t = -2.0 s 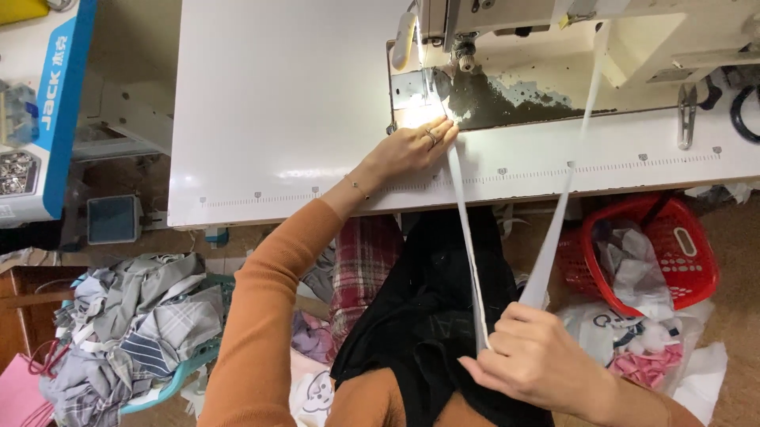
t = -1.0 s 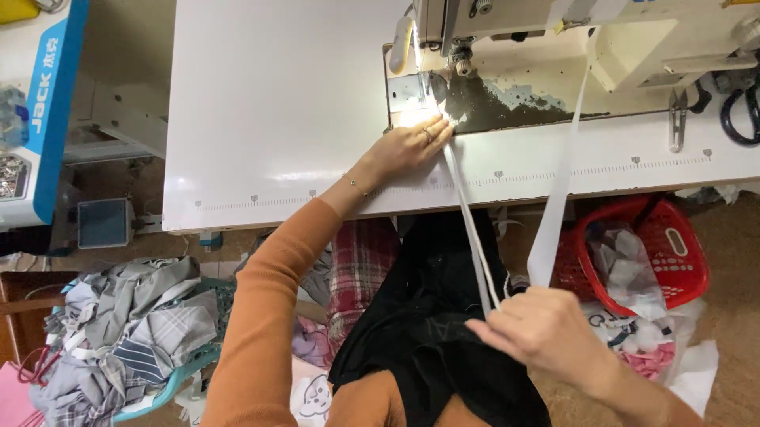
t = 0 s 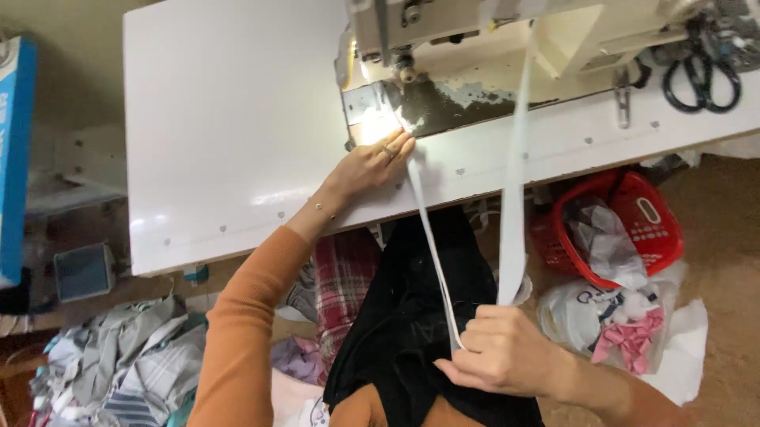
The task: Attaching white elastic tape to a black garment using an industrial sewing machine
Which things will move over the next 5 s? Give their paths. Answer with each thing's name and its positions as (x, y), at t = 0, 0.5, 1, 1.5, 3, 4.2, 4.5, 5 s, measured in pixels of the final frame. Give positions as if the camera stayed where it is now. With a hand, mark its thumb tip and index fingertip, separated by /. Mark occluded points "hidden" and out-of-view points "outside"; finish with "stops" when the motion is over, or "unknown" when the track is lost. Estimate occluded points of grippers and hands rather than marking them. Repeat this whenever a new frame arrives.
white elastic tape with thin cord: (441, 279) (442, 268) (450, 233) (462, 281) (431, 156) (356, 128) (346, 143) (356, 157)
left hand: (393, 150)/(414, 142) (396, 143)/(414, 133) (393, 144)/(419, 137) (395, 142)/(408, 135) (369, 96)/(365, 67) (303, 73)/(315, 65) (314, 76)/(312, 64) (323, 82)/(325, 72)
right hand: (435, 355)/(486, 363) (451, 354)/(497, 356) (461, 338)/(509, 351) (460, 375)/(512, 376) (406, 90)/(411, 89) (366, 157)/(374, 154) (365, 196)/(364, 194) (378, 216)/(387, 208)

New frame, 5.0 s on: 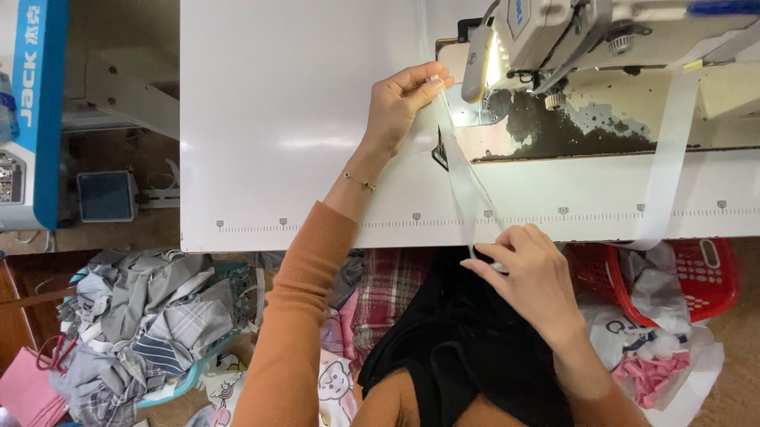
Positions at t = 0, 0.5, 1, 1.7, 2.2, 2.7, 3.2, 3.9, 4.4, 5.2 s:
white elastic tape with thin cord: (461, 184) (477, 202) (464, 180) (460, 195) (461, 196) (457, 202) (458, 205) (462, 206) (466, 215) (476, 215)
small metal thread snips: outside outside (710, 161) (492, 212) (486, 213) (478, 218) (485, 221) (482, 224) (493, 233) (506, 262)
left hand: (441, 84)/(444, 70) (480, 136)/(468, 91) (476, 199)/(438, 156) (464, 217)/(427, 164) (462, 221)/(429, 169) (463, 224)/(430, 170) (463, 224)/(425, 167) (466, 231)/(428, 175) (471, 234)/(440, 174) (486, 236)/(477, 190)
right hand: (471, 257)/(483, 249) (730, 170)/(729, 164) (719, 170)/(720, 146) (484, 209)/(474, 197) (487, 211)/(472, 200) (484, 210)/(467, 198) (490, 219)/(474, 203) (491, 220)/(473, 205) (489, 230)/(488, 222) (494, 222)/(493, 226)

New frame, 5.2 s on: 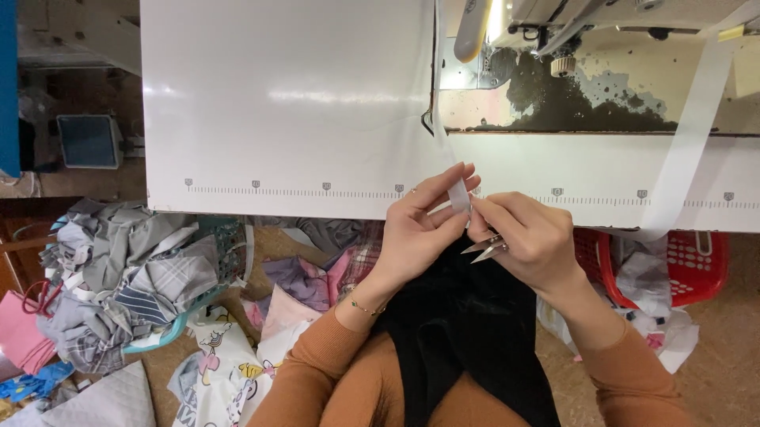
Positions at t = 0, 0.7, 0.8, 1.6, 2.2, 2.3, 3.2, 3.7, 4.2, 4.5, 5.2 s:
white elastic tape with thin cord: (458, 195) (476, 177) (473, 187) (487, 193) (511, 168) (509, 167) (514, 169) (503, 176) (497, 171) (493, 205) (495, 220)
small metal thread snips: (487, 247) (513, 220) (488, 222) (497, 221) (554, 228) (549, 226) (499, 210) (536, 179) (559, 204) (547, 216) (525, 264)
left hand: (468, 218)/(462, 167) (469, 207)/(469, 181) (476, 205)/(477, 172) (498, 200)/(504, 169) (513, 190)/(491, 132) (512, 188)/(491, 132) (502, 187)/(493, 141) (491, 199)/(492, 164) (488, 193)/(472, 146) (477, 215)/(477, 180) (481, 232)/(482, 249)
right hand: (477, 205)/(476, 209) (492, 207)/(496, 203) (478, 219)/(493, 186) (503, 200)/(506, 198) (528, 197)/(534, 173) (531, 193)/(534, 170) (534, 182)/(529, 196) (520, 213)/(519, 211) (513, 213)/(517, 214) (535, 231)/(534, 226) (546, 218)/(549, 236)

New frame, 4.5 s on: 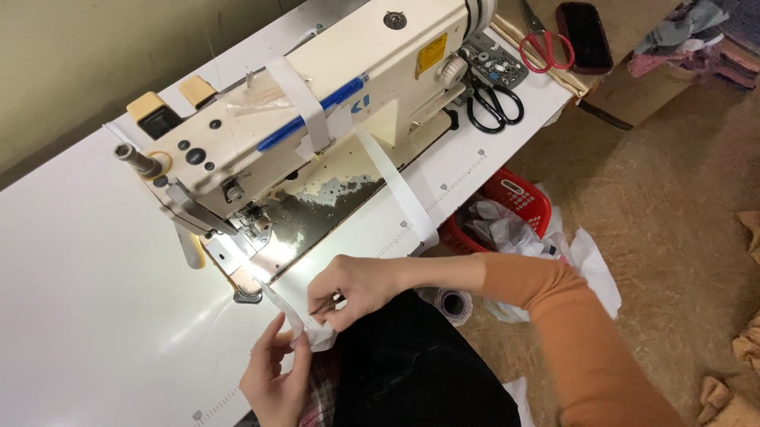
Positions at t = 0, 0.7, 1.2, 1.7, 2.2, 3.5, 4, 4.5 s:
white elastic tape with thin cord: (297, 325) (318, 327) (320, 328) (321, 346) (328, 326) (318, 302) (327, 287) (324, 287)
small metal thread snips: (329, 304) (355, 339) (355, 305) (355, 334) (358, 303) (346, 322) (355, 273) (352, 259)
left hand: (302, 336)/(279, 317) (322, 341)/(339, 349) (321, 339)/(338, 354) (307, 354)/(300, 390) (319, 338)/(320, 354) (314, 307)/(332, 324) (315, 342)/(334, 363) (308, 356)/(329, 380)
right hand: (331, 318)/(327, 316) (340, 300)/(351, 308) (347, 264)/(354, 277) (359, 324)/(356, 313) (345, 298)/(355, 281) (326, 305)/(336, 312) (336, 281)/(337, 288) (337, 285)/(333, 282)

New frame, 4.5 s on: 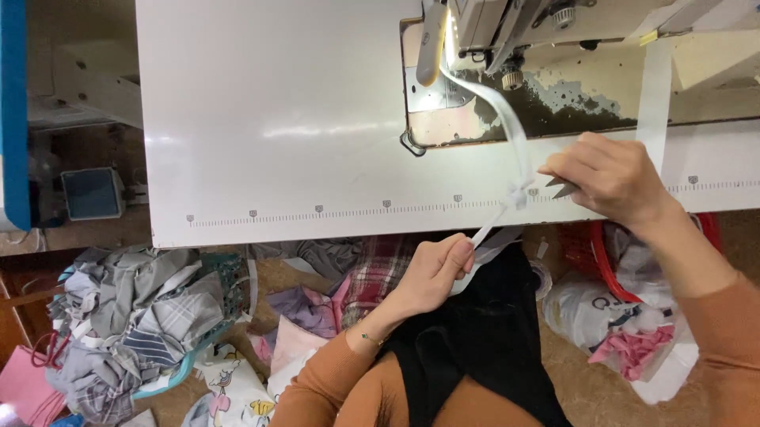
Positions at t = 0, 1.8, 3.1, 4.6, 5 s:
white elastic tape with thin cord: (518, 192) (482, 205) (448, 190) (465, 182) (454, 176)
small metal thread snips: (563, 186) hidden hidden hidden (478, 176)
left hand: (465, 241)/(461, 274) (490, 260)/(490, 268) (431, 144)/(422, 121) (451, 193)/(451, 132) (458, 186)/(446, 130)
right hand: (522, 198)/(520, 193) (616, 173)/(617, 158) (447, 219)/(456, 212) unknown

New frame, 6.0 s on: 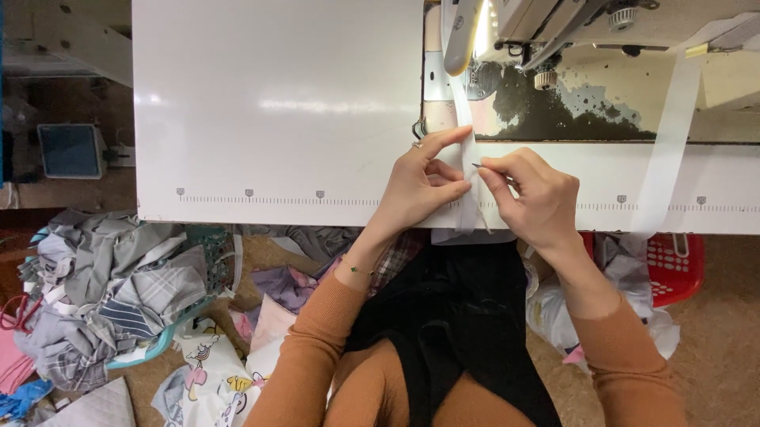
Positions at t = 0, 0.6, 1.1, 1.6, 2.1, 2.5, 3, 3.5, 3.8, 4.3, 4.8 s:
white elastic tape with thin cord: (468, 172) (466, 159) (477, 176) (448, 174) (453, 172) (474, 153) (462, 137) (468, 127) (471, 126) (473, 131) (480, 138)
small metal thread snips: (489, 170) (485, 209) (551, 242) (530, 262) (629, 212) (751, 150) stops
left hand: (462, 186)/(468, 127) (443, 163)/(459, 131) (473, 156)/(441, 110) (423, 91)/(376, 40) (441, 124)/(430, 96) (450, 125)/(455, 96) (453, 91)/(463, 76) (473, 93)/(456, 19) (477, 88)/(462, 9) (478, 85)/(462, 11) (474, 102)/(475, 101)
right hand: (485, 165)/(486, 162) (480, 183)/(479, 188) (531, 219)/(523, 228) (534, 251)/(534, 258) unknown

